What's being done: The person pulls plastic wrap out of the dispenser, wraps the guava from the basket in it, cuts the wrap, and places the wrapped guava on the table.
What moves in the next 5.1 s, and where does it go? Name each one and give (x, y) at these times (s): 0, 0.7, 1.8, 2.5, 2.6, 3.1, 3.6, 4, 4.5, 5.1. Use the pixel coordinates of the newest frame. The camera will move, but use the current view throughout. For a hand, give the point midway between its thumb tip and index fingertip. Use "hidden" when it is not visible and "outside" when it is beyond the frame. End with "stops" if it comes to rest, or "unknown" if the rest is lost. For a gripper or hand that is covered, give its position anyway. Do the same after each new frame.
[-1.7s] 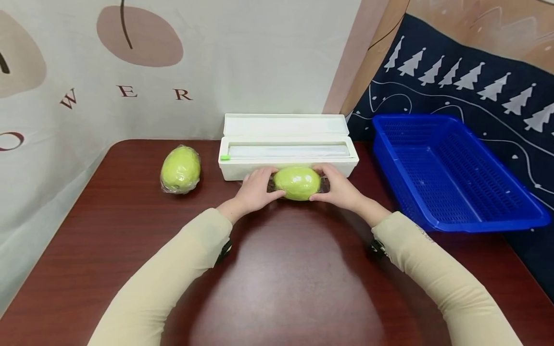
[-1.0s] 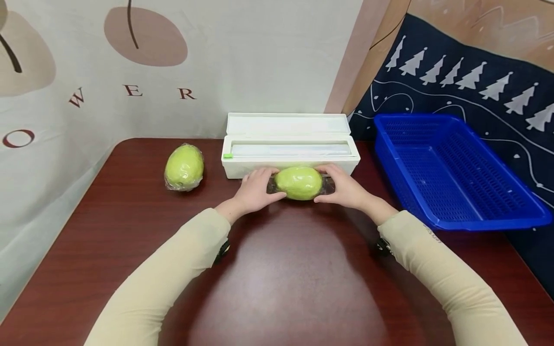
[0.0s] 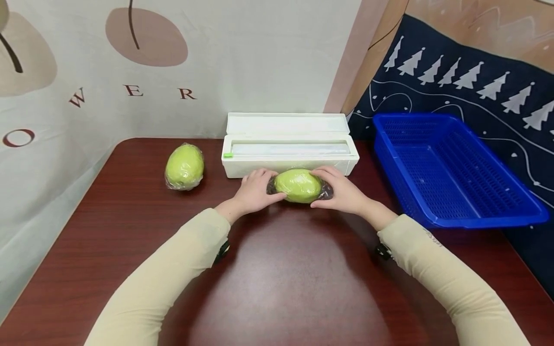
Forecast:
clear plastic wrap sheet: (298, 186) (296, 187) (296, 186) (297, 188) (298, 188) (298, 191) (298, 192) (297, 192) (249, 190) (249, 190)
left hand: (275, 184) (280, 186) (277, 186) (275, 186) (276, 186) (275, 185) (280, 186) (264, 174) (223, 152) (222, 152)

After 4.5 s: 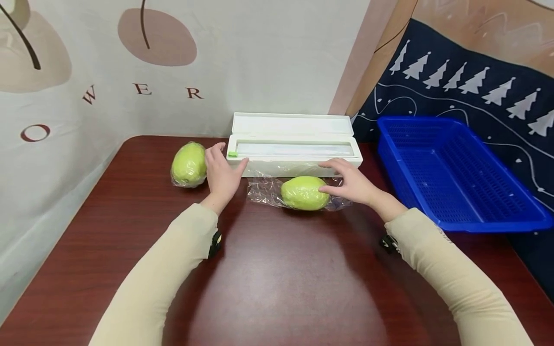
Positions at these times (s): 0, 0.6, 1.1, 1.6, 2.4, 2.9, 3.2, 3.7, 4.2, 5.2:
small green cutter slider: (233, 154) (233, 154) (233, 154) (233, 154) (233, 154) (235, 154) (235, 153) (239, 154) (240, 154) (250, 153)
right hand: (312, 177) (285, 140) (253, 138) (237, 150) (228, 156) (230, 156) (231, 157) (235, 156) (237, 157) (248, 158)

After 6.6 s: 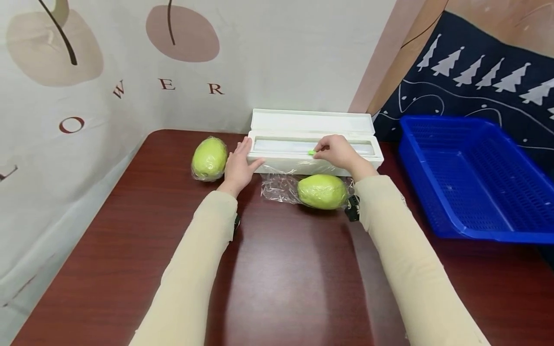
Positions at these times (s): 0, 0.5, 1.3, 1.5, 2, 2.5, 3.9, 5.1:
small green cutter slider: (312, 153) (319, 153) (341, 153) (346, 153) (349, 154) (352, 154) (371, 154) (379, 155)
right hand: (307, 154) (314, 154) (337, 154) (344, 155) (347, 155) (349, 156) (369, 156) (373, 154)

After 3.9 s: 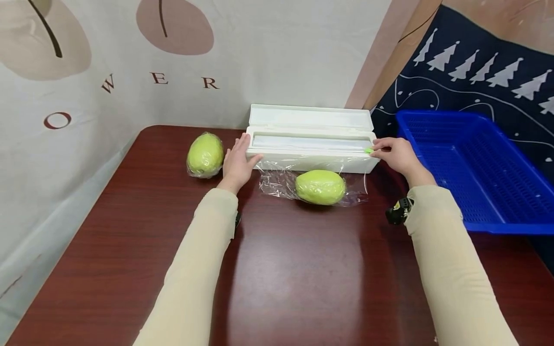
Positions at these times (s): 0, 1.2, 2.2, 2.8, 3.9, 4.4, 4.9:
left hand: (247, 143) (247, 144) (258, 150) stops
right hand: (366, 151) (371, 149) (367, 158) (357, 159) (349, 173) (343, 178) (330, 184)

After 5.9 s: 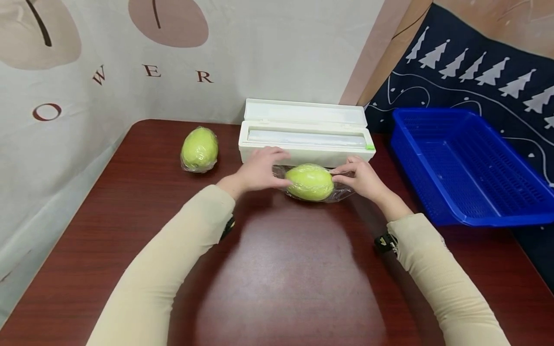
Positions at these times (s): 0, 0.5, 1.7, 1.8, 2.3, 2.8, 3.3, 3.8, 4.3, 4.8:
left hand: (284, 169) (300, 173) (295, 162) (295, 162) (297, 162) (302, 166) stops
right hand: (324, 177) (323, 177) (321, 174) (320, 174) (321, 173) (322, 173) (321, 176) (311, 170) (312, 167) (310, 164)

